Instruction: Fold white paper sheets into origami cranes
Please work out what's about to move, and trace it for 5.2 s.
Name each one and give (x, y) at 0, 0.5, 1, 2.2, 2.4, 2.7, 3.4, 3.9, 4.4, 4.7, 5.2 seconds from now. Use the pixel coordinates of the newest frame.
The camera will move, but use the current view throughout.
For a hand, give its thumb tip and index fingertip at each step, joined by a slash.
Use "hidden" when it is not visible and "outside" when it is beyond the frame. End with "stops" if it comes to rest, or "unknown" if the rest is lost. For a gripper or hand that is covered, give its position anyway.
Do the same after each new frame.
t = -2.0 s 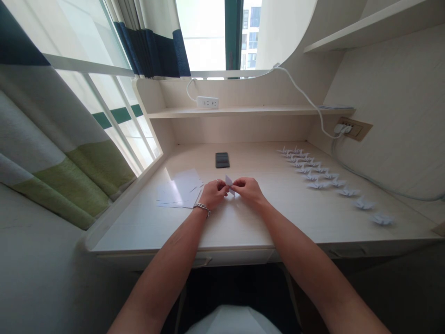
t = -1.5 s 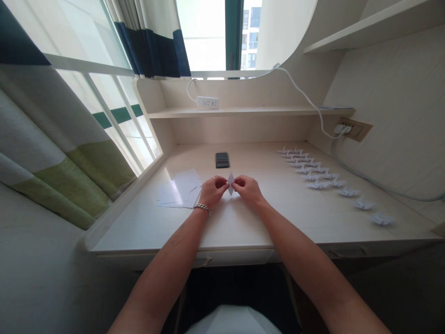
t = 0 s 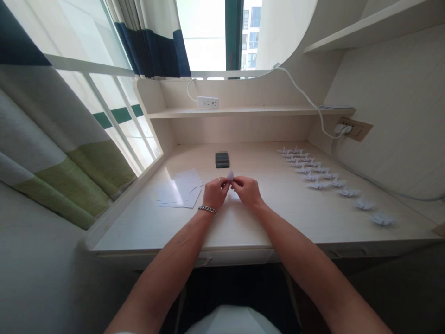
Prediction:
partly folded white origami paper: (230, 179) (235, 176) (234, 178) (231, 182) (231, 184) (230, 185) (231, 189) (232, 191) (233, 193) (234, 192) (230, 189)

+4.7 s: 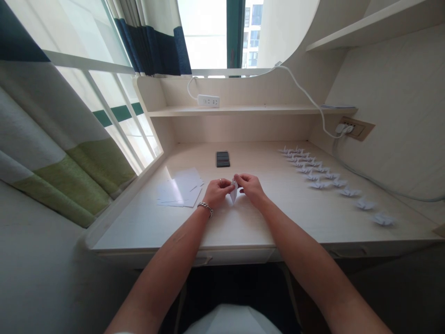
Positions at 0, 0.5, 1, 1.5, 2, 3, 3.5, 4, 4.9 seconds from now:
partly folded white origami paper: (234, 191) (231, 188) (230, 185) (229, 183) (232, 180) (231, 183) (231, 184) stops
left hand: (236, 186)/(233, 189) (233, 181)/(230, 186) (234, 184)/(231, 184) (229, 180)/(227, 183) (234, 185)/(230, 186) (232, 183)/(228, 181) stops
right hand: (234, 175)/(234, 181) (229, 183)/(231, 186) (230, 182)/(231, 185) (229, 187)/(232, 183) (230, 183)/(232, 180) (232, 183)/(234, 180) (231, 185)/(232, 182) (233, 182)/(232, 183) (231, 185)/(234, 183)

